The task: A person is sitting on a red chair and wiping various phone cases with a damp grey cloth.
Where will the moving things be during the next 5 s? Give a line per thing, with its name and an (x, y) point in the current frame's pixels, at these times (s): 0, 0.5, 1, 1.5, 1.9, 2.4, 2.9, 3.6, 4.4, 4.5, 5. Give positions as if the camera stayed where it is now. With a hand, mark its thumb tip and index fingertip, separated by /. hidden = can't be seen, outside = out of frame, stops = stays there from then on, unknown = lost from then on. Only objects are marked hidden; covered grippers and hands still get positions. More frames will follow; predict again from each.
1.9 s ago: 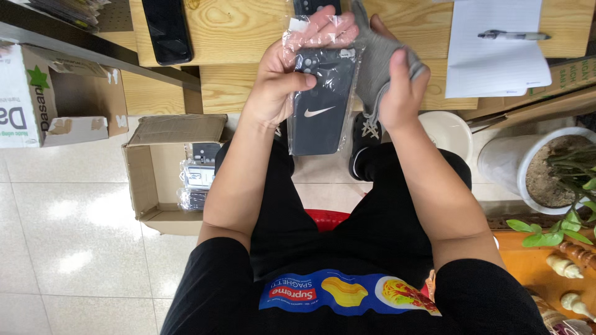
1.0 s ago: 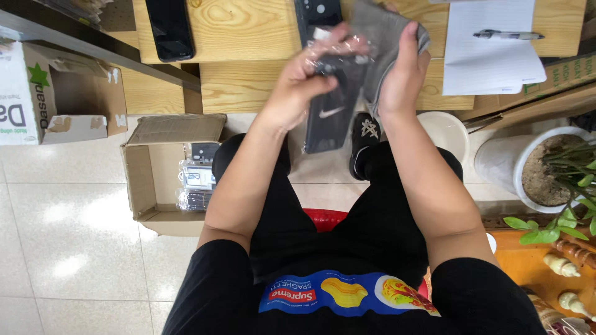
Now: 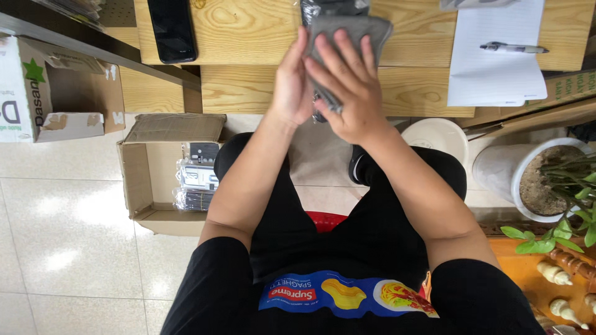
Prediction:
black Nike phone case in clear plastic sleeve: (326, 63) (288, 33) (345, 66) (321, 45) (281, 27) (312, 20) (308, 16) (301, 13) (299, 31) (294, 31) (340, 69)
grey cloth: (346, 54) (317, 89) (381, 40) (324, 63) (311, 84) (370, 68) (367, 64) (353, 79) (309, 85) (304, 91) (353, 54)
left hand: (304, 32)/(333, 35) (251, 10)/outside (333, 43)/(336, 19) (293, 29)/(306, 19) (234, 4)/outside (318, 39)/(309, 31) (317, 36)/(311, 53) (309, 31)/(307, 41) (266, 24)/(313, 11) (252, 23)/(309, 1) (335, 62)/(364, 44)
right hand: (314, 105)/(307, 62) (311, 128)/(298, 115) (387, 78)/(372, 23) (303, 115)/(295, 78) (317, 117)/(299, 100) (411, 57)/(373, 34) (390, 62)/(368, 43) (380, 74)/(367, 61) (300, 126)/(305, 90) (292, 149)/(288, 103) (339, 95)/(348, 42)

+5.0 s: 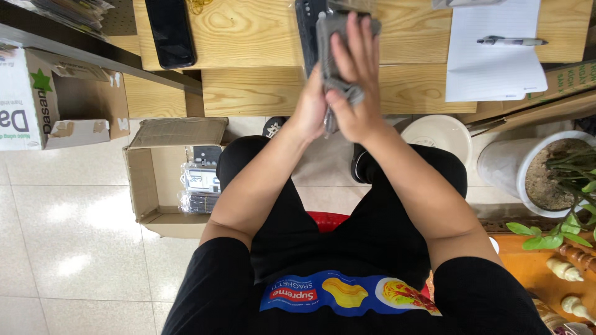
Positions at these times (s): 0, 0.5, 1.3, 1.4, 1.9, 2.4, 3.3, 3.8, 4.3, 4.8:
black Nike phone case in clear plastic sleeve: (334, 70) (314, 49) (348, 88) (354, 90) (286, 40) (331, 65) (317, 44) (354, 84) (335, 60) (286, 48)
grey cloth: (345, 54) (374, 53) (363, 48) (378, 40) (336, 89) (358, 45) (318, 88) (369, 43) (393, 54) (305, 122)
left hand: (328, 63)/(357, 45) (290, 31)/(320, 28) (346, 72)/(354, 41) (363, 84)/(365, 48) (251, 21)/(277, 4) (316, 50)/(332, 21) (272, 34)/(297, 2) (355, 79)/(358, 47) (323, 54)/(323, 20) (262, 21)/(273, 5)
right hand: (333, 95)/(339, 43) (363, 65)/(372, 38) (358, 69)/(359, 19) (379, 57)/(379, 5) (332, 113)/(332, 74) (353, 71)/(355, 28) (299, 127)/(297, 83) (366, 67)/(359, 19) (410, 61)/(399, 19) (315, 161)/(296, 119)

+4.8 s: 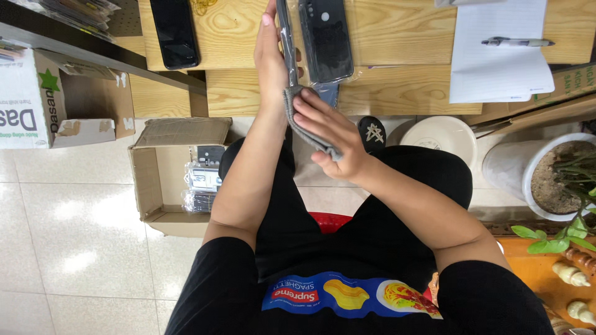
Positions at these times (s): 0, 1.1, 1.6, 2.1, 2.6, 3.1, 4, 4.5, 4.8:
black Nike phone case in clear plastic sleeve: (289, 48) (303, 42) (321, 53) (343, 67) (311, 45) (337, 56) (333, 88) stops
grey cloth: (307, 123) (386, 61) (355, 63) (395, 51) (323, 79) (346, 66) (350, 47) (356, 54) (351, 65)
left hand: (265, 22)/(276, 5) (285, 26)/(295, 19) (315, 41)/(315, 21) (340, 60)/(342, 35) (280, 23)/(315, 13) (310, 44)/(347, 33) (333, 83)/(342, 70) (348, 81)/(353, 82) (352, 84)/(357, 77)
right hand: (317, 162)/(298, 121) (406, 70)/(390, 42) (357, 88)/(350, 51) (420, 37)/(408, 11) (304, 129)/(301, 90) (328, 106)/(322, 52) (346, 80)/(334, 44) (351, 76)/(339, 47) (331, 96)/(318, 65)

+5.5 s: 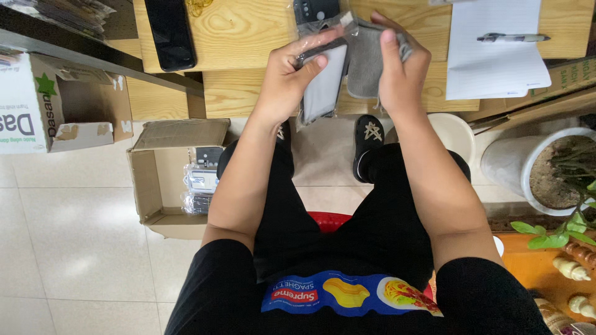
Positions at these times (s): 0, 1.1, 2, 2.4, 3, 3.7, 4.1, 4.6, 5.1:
black Nike phone case in clear plastic sleeve: (322, 82) (331, 102) (325, 88) (330, 101) (330, 99) (325, 111) (328, 109) (332, 109) (335, 104)
grey cloth: (372, 58) (340, 64) (376, 53) (348, 47) (367, 38) (339, 58) (355, 54) (369, 45) (355, 51)
left hand: (330, 60)/(337, 37) (348, 74)/(351, 41) (327, 71)/(320, 16) (344, 77)/(345, 32) (343, 76)/(346, 37) (332, 90)/(348, 84) (332, 91)/(334, 47) (340, 96)/(350, 52) (340, 91)/(342, 32)
right hand: (387, 34)/(376, 20) (340, 86)/(324, 70) (395, 46)/(376, 60) (350, 69)/(349, 32) (363, 68)/(360, 35) (328, 100)/(311, 71) (362, 78)/(351, 51) (379, 46)/(364, 58) (349, 68)/(353, 32)

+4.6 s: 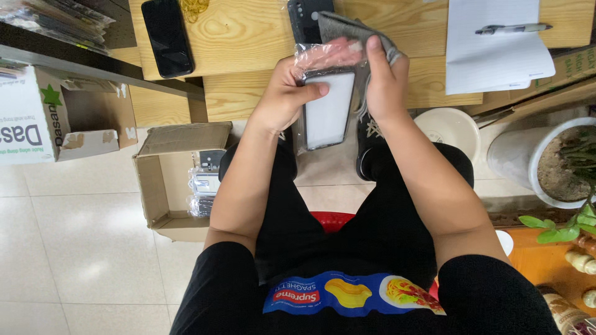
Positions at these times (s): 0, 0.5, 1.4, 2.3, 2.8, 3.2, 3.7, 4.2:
black Nike phone case in clear plastic sleeve: (327, 108) (331, 102) (328, 108) (319, 90) (336, 107) (318, 88) (319, 66) (308, 42)
grey cloth: (363, 42) (348, 48) (332, 51) (371, 50) (367, 44) (368, 71) (366, 56) (361, 58)
left hand: (335, 94)/(343, 49) (336, 89)/(335, 30) (332, 80)/(329, 80) (324, 74)/(319, 25) (335, 99)/(354, 49) (317, 62)/(304, 13) (316, 45)/(263, 16) (292, 45)/(291, 5)
right hand: (373, 42)/(359, 54) (343, 65)/(345, 30) (329, 88)/(314, 58) (388, 39)/(386, 39) (368, 46)/(360, 21) (371, 41)/(371, 39) (338, 61)/(344, 53) (374, 78)/(354, 42)

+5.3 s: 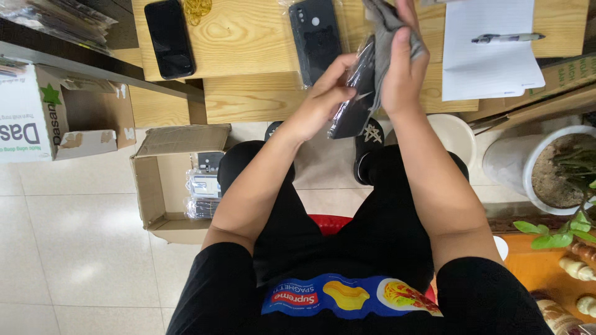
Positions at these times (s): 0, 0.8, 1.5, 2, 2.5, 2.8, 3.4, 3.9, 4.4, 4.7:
black Nike phone case in clear plastic sleeve: (357, 91) (331, 99) (300, 55) (322, 38) (320, 38) (316, 36) (316, 30) (316, 21) stops
grey cloth: (388, 42) (336, 57) (387, 47) (408, 49) (397, 50) (391, 50) (337, 58) (334, 58) (338, 62) (330, 64)
left hand: (352, 97)/(366, 67) (339, 93)/(341, 78) (292, 26)/(271, 0) (304, 16)/(287, 14) (329, 93)/(323, 32) (316, 91)/(318, 35) (326, 43)/(322, 44) (327, 49)/(317, 49) (332, 57)/(317, 48) (316, 38)/(303, 40)
right hand: (403, 35)/(398, 3) (343, 75)/(332, 43) (429, 16)/(407, 18) (420, 35)/(421, 31) (407, 33)/(410, 27) (406, 32)/(410, 27) (363, 53)/(374, 26) (370, 53)/(369, 46) (381, 61)/(383, 52) (358, 57)/(358, 52)

